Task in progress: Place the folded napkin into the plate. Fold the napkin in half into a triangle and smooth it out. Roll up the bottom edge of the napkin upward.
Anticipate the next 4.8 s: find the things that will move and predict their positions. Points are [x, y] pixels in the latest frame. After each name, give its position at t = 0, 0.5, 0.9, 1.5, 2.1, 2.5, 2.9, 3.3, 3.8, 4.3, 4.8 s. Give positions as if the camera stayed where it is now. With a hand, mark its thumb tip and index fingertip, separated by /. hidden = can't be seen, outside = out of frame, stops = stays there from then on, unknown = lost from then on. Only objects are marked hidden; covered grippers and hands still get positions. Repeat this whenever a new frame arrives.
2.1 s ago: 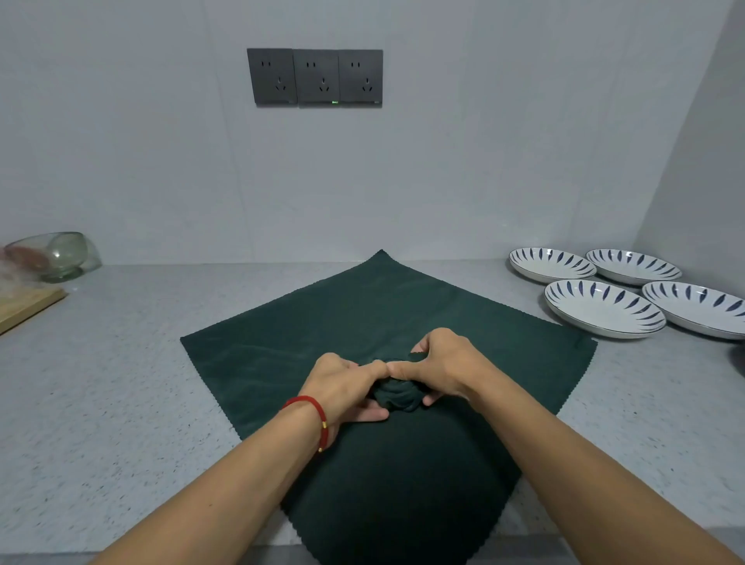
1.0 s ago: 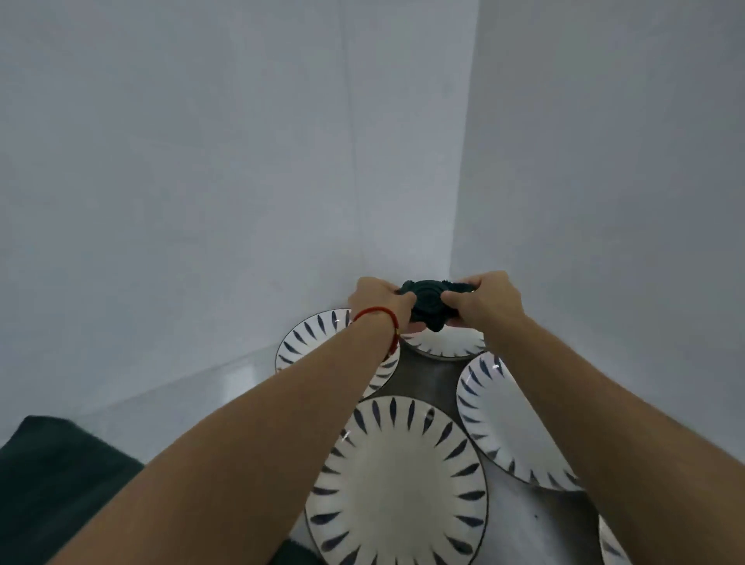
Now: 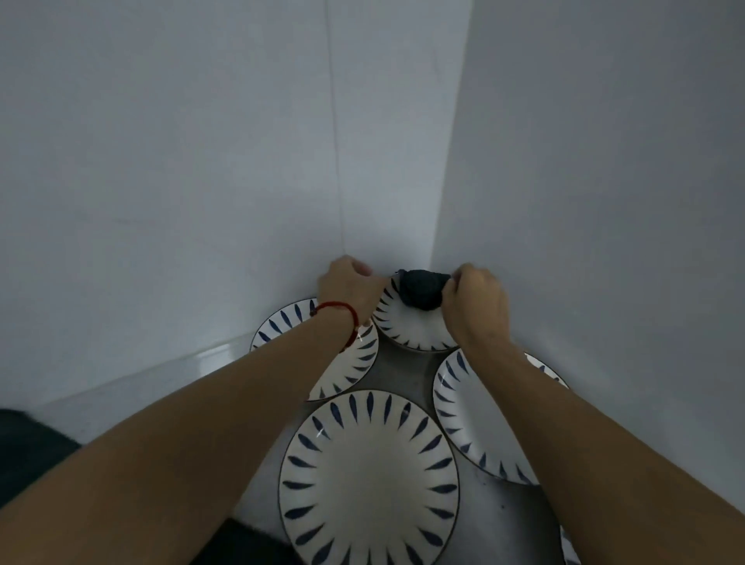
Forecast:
dark green cloth napkin: [29, 448] [29, 448] [29, 448] [29, 448] outside [165, 477] [181, 439] [170, 441] [164, 420] [142, 423] [144, 423]
left hand: [380, 279]/[370, 275] [280, 436]/[301, 411] outside unknown
right hand: [460, 279]/[460, 285] [318, 401]/[319, 396] outside unknown

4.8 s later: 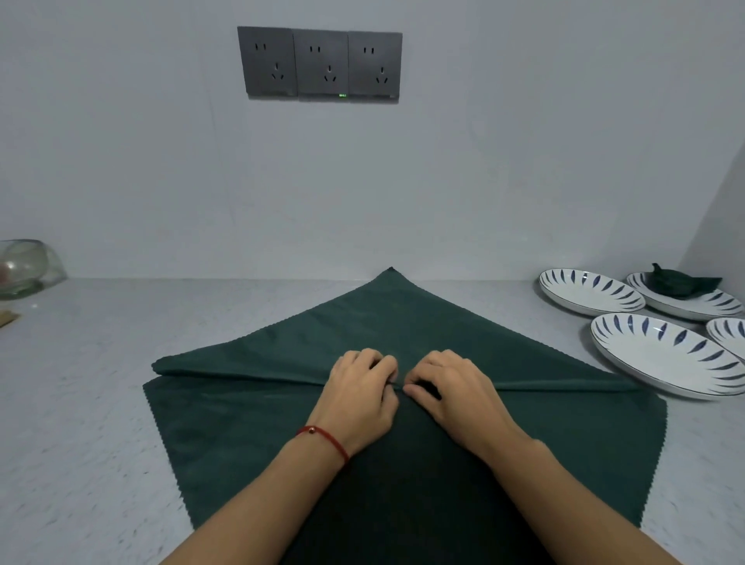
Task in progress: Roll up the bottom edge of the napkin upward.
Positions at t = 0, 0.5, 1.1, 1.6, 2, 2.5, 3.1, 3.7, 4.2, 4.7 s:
left hand: [389, 386]/[389, 383] [389, 374]/[394, 381] [398, 370]/[396, 379] [388, 366]/[394, 370] [391, 366]/[392, 373] [389, 371]/[396, 371] [389, 365]/[395, 372] [395, 356]/[395, 364] [392, 364]/[394, 371] [384, 359]/[392, 361]
right hand: [404, 385]/[405, 386] [406, 371]/[410, 382] [409, 374]/[412, 384] [408, 375]/[412, 380] [413, 366]/[410, 377] [408, 367]/[411, 376] [405, 374]/[411, 379] [405, 361]/[413, 373] [416, 360]/[415, 372] [405, 358]/[410, 366]

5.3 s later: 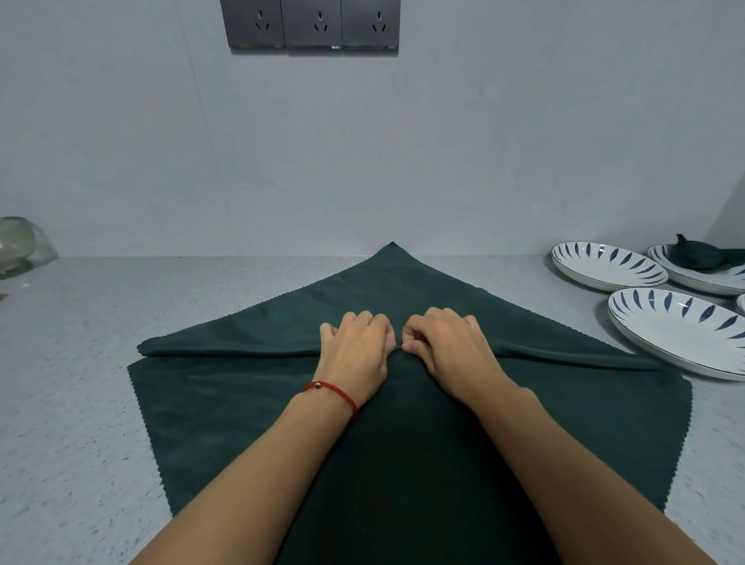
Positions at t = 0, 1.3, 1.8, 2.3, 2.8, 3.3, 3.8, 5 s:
left hand: [386, 333]/[391, 336] [375, 328]/[377, 331] [362, 327]/[376, 329] [355, 326]/[373, 327] [357, 325]/[371, 328] [353, 321]/[362, 325] [354, 321]/[366, 328] [350, 317]/[359, 317]
right hand: [406, 338]/[414, 346] [421, 331]/[416, 340] [415, 327]/[416, 338] [417, 330]/[416, 329] [426, 323]/[424, 331] [450, 333]/[433, 340] [426, 321]/[430, 336] [435, 313]/[434, 321]

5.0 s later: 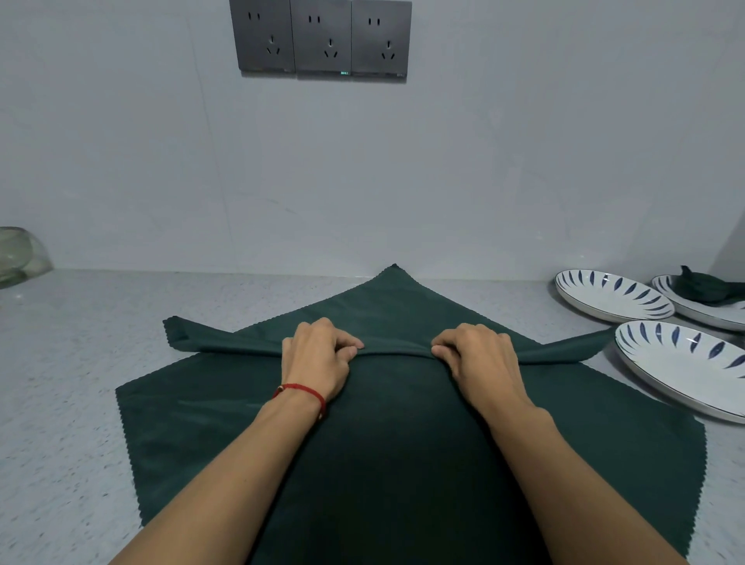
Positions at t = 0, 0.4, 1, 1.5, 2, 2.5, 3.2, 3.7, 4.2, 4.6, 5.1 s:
dark green cloth napkin: [397, 344] [396, 343] [410, 415] [409, 425] [400, 423] [397, 415] [396, 408] [396, 403] [396, 396] [394, 388] [396, 382]
left hand: [349, 342]/[359, 343] [345, 346]/[350, 345] [334, 415]/[338, 409] [335, 430]/[338, 435] [337, 431]/[328, 433] [331, 406]/[325, 417] [335, 405]/[331, 410] [336, 404]/[331, 407] [334, 395]/[329, 401] [327, 377]/[324, 382] [320, 369]/[324, 370]
right hand: [437, 342]/[436, 349] [456, 350]/[449, 357] [491, 417]/[480, 418] [493, 448]/[488, 446] [476, 435]/[480, 437] [464, 419]/[472, 427] [461, 417]/[466, 424] [454, 412]/[457, 416] [455, 407]/[456, 410] [460, 389]/[460, 399] [461, 380]/[463, 389]

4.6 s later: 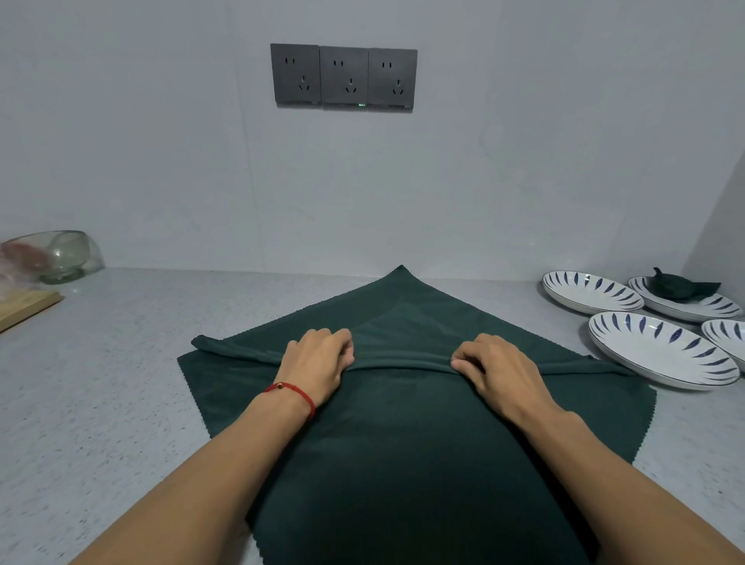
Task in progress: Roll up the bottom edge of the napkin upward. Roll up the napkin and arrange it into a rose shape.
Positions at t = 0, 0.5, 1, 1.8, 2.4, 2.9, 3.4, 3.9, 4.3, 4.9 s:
dark green cloth napkin: [403, 359] [404, 355] [404, 349] [403, 344] [404, 338] [406, 336] [440, 348] [441, 422] [442, 462] [439, 456]
left hand: [348, 350]/[346, 354] [341, 344]/[345, 345] [344, 337]/[344, 339] [351, 340]/[349, 345] [352, 328]/[349, 333] [343, 337]/[350, 335] [428, 406]/[425, 383] [399, 483]/[431, 464] outside/[443, 552] outside/[416, 545]
right hand: [456, 360]/[456, 368] [457, 353]/[459, 361] [461, 346]/[463, 354] [461, 347]/[458, 352] [459, 335]/[457, 341] [486, 340]/[465, 334] [463, 335]/[441, 325] [460, 540]/[434, 505] outside outside

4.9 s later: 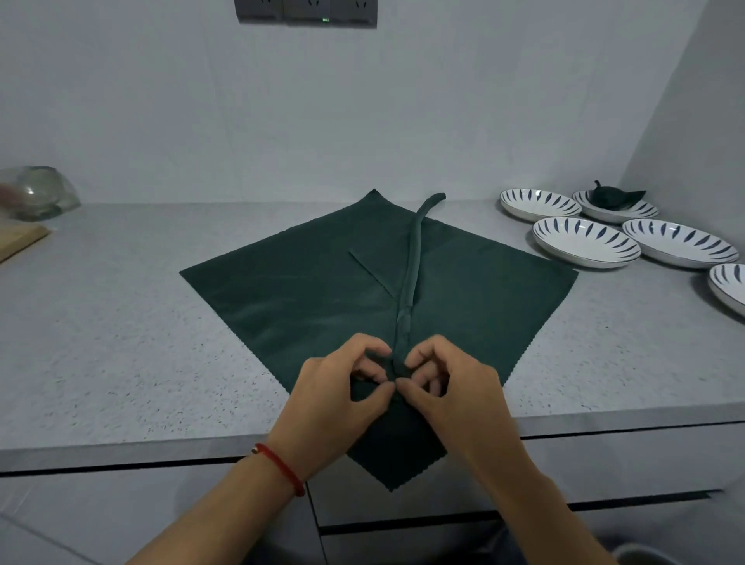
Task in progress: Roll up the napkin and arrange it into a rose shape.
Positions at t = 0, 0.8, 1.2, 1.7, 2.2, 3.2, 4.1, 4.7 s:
dark green cloth napkin: [405, 303] [404, 295] [405, 294] [404, 290] [404, 284] [403, 284] [403, 277] [404, 271]
left hand: [391, 387]/[390, 356] [391, 360]/[389, 375] [398, 351]/[390, 348] [392, 360]/[385, 357] [393, 357]/[390, 362] [391, 349]/[387, 350] [396, 342]/[381, 333] [391, 327]/[386, 321]
right hand: [398, 384]/[410, 376] [400, 369]/[408, 372] [403, 374]/[404, 383] [398, 376]/[400, 366] [399, 365]/[405, 354] [397, 343]/[398, 347] [398, 336]/[401, 329] [396, 322]/[401, 321]

